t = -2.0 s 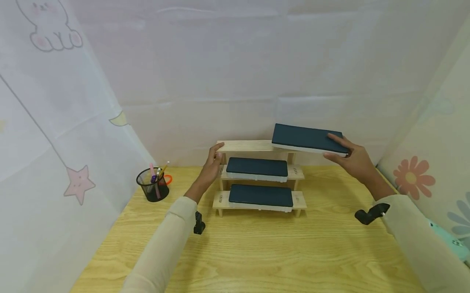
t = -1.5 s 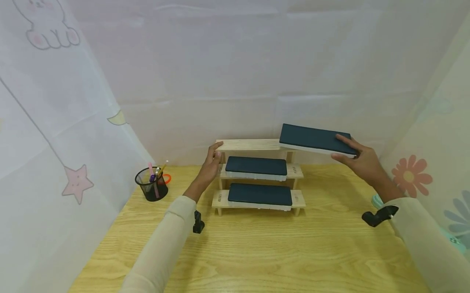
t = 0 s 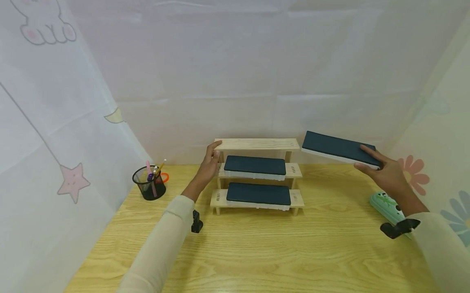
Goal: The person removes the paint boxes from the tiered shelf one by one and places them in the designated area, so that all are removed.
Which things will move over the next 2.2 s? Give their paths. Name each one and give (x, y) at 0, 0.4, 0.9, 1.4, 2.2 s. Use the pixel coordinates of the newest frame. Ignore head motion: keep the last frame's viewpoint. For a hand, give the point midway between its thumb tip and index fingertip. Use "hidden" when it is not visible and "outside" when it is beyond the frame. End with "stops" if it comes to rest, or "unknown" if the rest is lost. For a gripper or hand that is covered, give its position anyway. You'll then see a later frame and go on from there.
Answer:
dark teal paint box with white base: (340, 150) (341, 155) (332, 169) (324, 176) (320, 180)
right hand: (354, 156) (354, 163) (343, 174) (333, 179) (328, 186)

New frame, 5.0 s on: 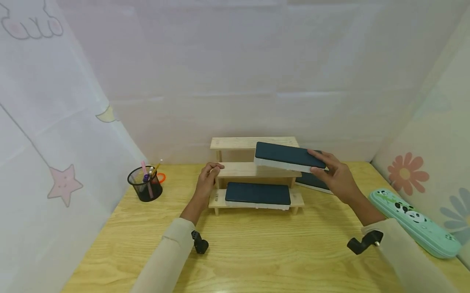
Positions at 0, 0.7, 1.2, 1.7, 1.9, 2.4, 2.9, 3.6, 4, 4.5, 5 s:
dark teal paint box with white base: (290, 157) (323, 154) (335, 160) (342, 170) (344, 176) (338, 193) (326, 194) stops
left hand: (214, 167) (214, 168) (215, 168) (214, 168) (214, 168) (214, 168) (214, 169) (213, 167) (207, 182) (214, 192) (215, 192)
right hand: (305, 161) (340, 161) (354, 168) (364, 178) (364, 185) (356, 196) (342, 200) (334, 203) (333, 197) (291, 197) (272, 198)

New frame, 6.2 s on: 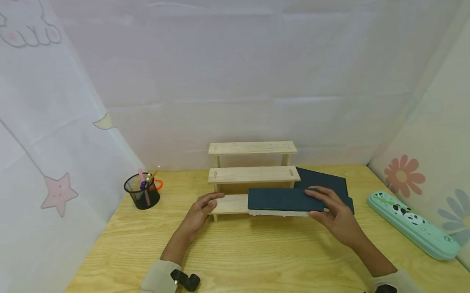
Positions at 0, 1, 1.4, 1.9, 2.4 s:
dark teal paint box with white base: (286, 201) (328, 202) (342, 208) (345, 222) (336, 221)
right hand: (304, 203) (348, 208) (363, 215) (365, 226) (353, 227)

